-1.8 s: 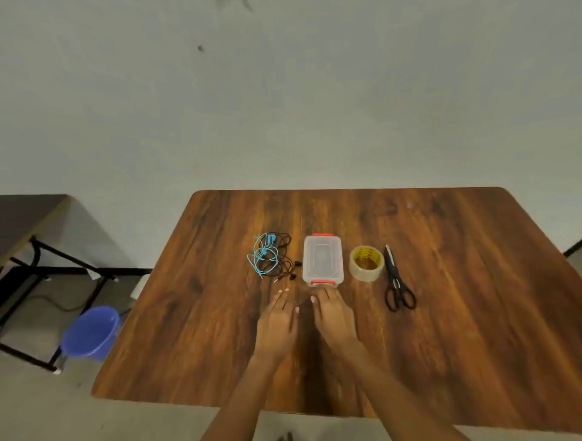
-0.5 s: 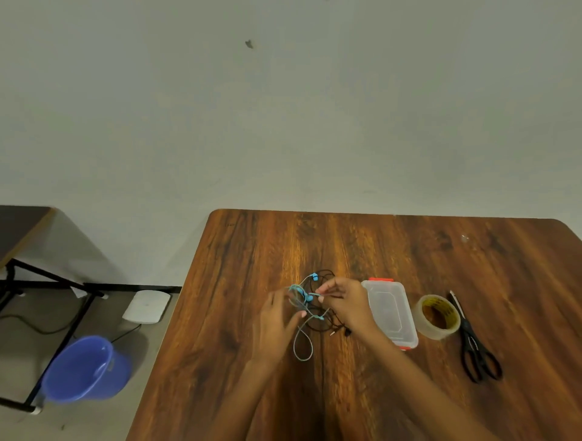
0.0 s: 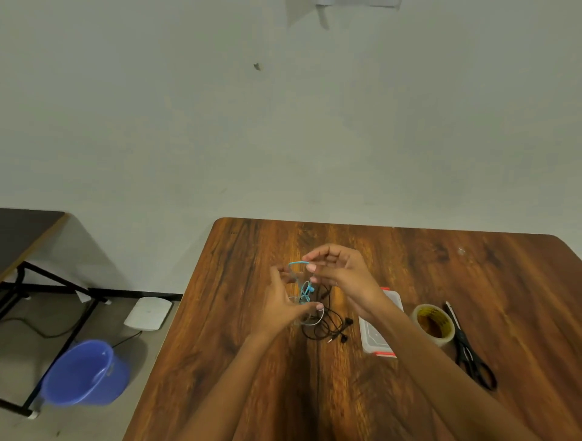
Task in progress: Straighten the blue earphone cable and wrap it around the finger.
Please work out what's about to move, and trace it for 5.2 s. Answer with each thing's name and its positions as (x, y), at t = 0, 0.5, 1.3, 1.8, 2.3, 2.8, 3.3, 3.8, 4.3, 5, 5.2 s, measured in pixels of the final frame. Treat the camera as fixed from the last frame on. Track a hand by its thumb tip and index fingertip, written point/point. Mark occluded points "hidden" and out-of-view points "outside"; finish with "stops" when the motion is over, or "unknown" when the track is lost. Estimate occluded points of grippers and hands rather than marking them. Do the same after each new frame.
blue wired earphones: (306, 291) (308, 284) (313, 264) (346, 326) (378, 413) (374, 405) (366, 396) (361, 402) (356, 394) (361, 413) (365, 411)
left hand: (324, 305)/(294, 273) (305, 268)/(302, 268) (304, 296)/(305, 299) (306, 336)/(306, 335) (334, 400)/(339, 379) (374, 391)/(373, 375) (349, 371)/(349, 366) (351, 372)/(355, 365) (335, 361)/(334, 355) (349, 374)/(347, 366) (352, 371)/(351, 362)
right hand: (307, 268)/(307, 261) (338, 287)/(334, 251) (319, 244)/(310, 248) (361, 311)/(354, 309) (382, 391)/(375, 381) (367, 405)/(366, 373) (376, 379)/(375, 375) (361, 363)/(359, 365) (378, 359)/(378, 358) (358, 363)/(355, 368) (371, 357)/(371, 363)

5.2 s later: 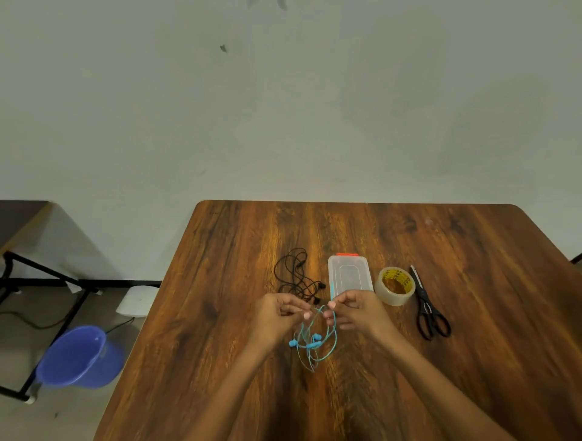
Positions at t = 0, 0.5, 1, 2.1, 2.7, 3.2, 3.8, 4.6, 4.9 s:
blue wired earphones: (315, 336) (326, 331) (343, 338) (351, 340) (342, 340) (353, 347) (340, 342) (339, 343) (335, 343)
left hand: (311, 314)/(310, 306) (314, 302)/(319, 294) (291, 306)/(298, 298) (288, 306)/(299, 293) (311, 309)/(319, 299) (287, 314)/(300, 293) (296, 307)/(307, 302) (319, 311)/(330, 298) (290, 310)/(304, 304)
right hand: (329, 302)/(329, 307) (318, 302)/(316, 303) (343, 310)/(342, 313) (349, 308)/(347, 307) (322, 313)/(320, 310) (350, 314)/(350, 314) (347, 315)/(345, 314) (325, 314)/(325, 314) (352, 322)/(349, 319)

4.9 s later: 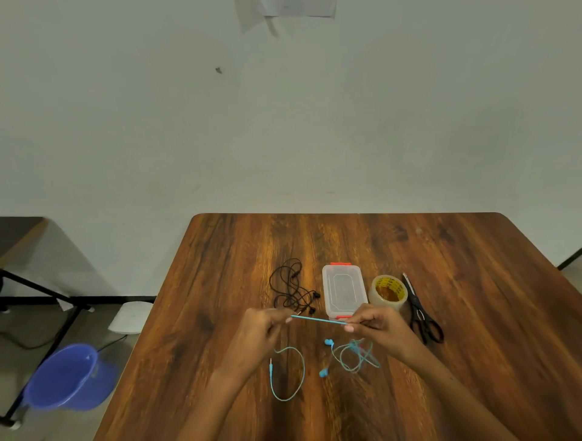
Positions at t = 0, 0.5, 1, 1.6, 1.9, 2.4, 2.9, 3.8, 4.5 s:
blue wired earphones: (329, 349) (329, 349) (324, 348) (323, 352) (320, 350) (315, 356) (311, 351) (308, 363) (309, 359)
left hand: (285, 318)/(299, 311) (304, 328)/(302, 293) (290, 313)/(298, 310) (325, 329)/(331, 311) (295, 321)/(303, 310) (321, 326)/(325, 300) (286, 312)/(299, 305) (308, 312)/(316, 311) (282, 310)/(293, 293)
right hand: (346, 328)/(343, 325) (338, 323)/(337, 323) (345, 323)/(344, 322) (319, 326)/(318, 325) (341, 327)/(338, 323) (324, 322)/(322, 321) (343, 326)/(342, 324) (333, 323)/(333, 322) (343, 318)/(337, 311)

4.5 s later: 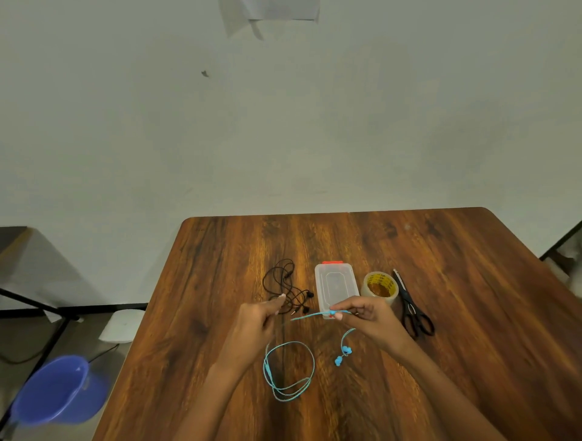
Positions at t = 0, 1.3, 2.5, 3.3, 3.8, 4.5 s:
left hand: (275, 310)/(286, 293) (302, 302)/(303, 310) (327, 313)/(320, 335) (305, 310)/(297, 329) (300, 302)/(295, 321) (297, 298)/(292, 317)
right hand: (336, 315)/(330, 308) (321, 308)/(315, 315) (318, 318)/(316, 328) (334, 336)/(334, 338) (325, 332)/(332, 326) (321, 326)/(331, 332)

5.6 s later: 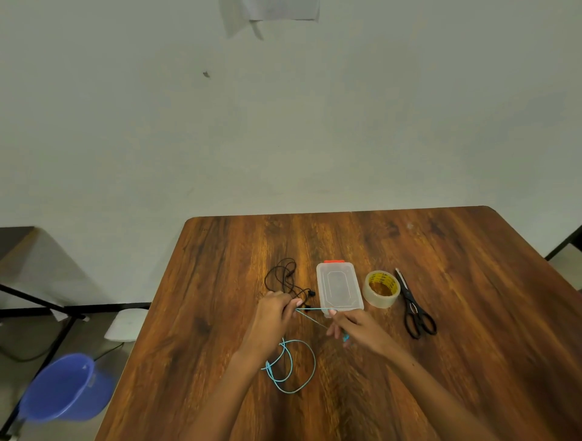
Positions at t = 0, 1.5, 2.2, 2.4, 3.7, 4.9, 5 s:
left hand: (300, 298)/(294, 318) (293, 296)/(289, 315) (303, 304)/(295, 322) (305, 305)/(298, 322) (295, 308)/(295, 311) (262, 349)/(267, 345) (257, 360)/(263, 357)
right hand: (329, 308)/(331, 335) (330, 331)/(341, 345) (302, 318)/(298, 323) (305, 319)/(300, 316) (320, 324)/(325, 321) (336, 340)/(331, 337) (328, 347)/(322, 345)

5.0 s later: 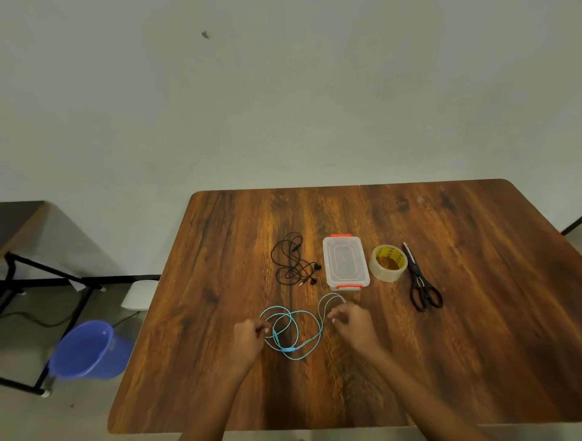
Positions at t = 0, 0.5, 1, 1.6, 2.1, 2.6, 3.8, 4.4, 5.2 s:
blue wired earphones: (295, 331) (297, 329) (286, 334) (296, 324) (292, 321) (301, 322) (320, 318) (312, 319) (311, 313)
left hand: (264, 329)/(270, 326) (278, 348)/(284, 342) (303, 308)/(303, 317) (308, 288)/(317, 276) (303, 290)/(291, 267) (298, 295)/(282, 272) (317, 314)/(326, 288) (310, 299)/(311, 271) (299, 290)/(298, 276)
right hand: (333, 318)/(328, 316) (305, 353)/(299, 336) (307, 302)/(304, 303) (316, 287)/(308, 280) (300, 311)/(297, 307) (299, 307)/(297, 302) (315, 283)/(313, 279) (312, 298)/(303, 294) (302, 301)/(298, 300)

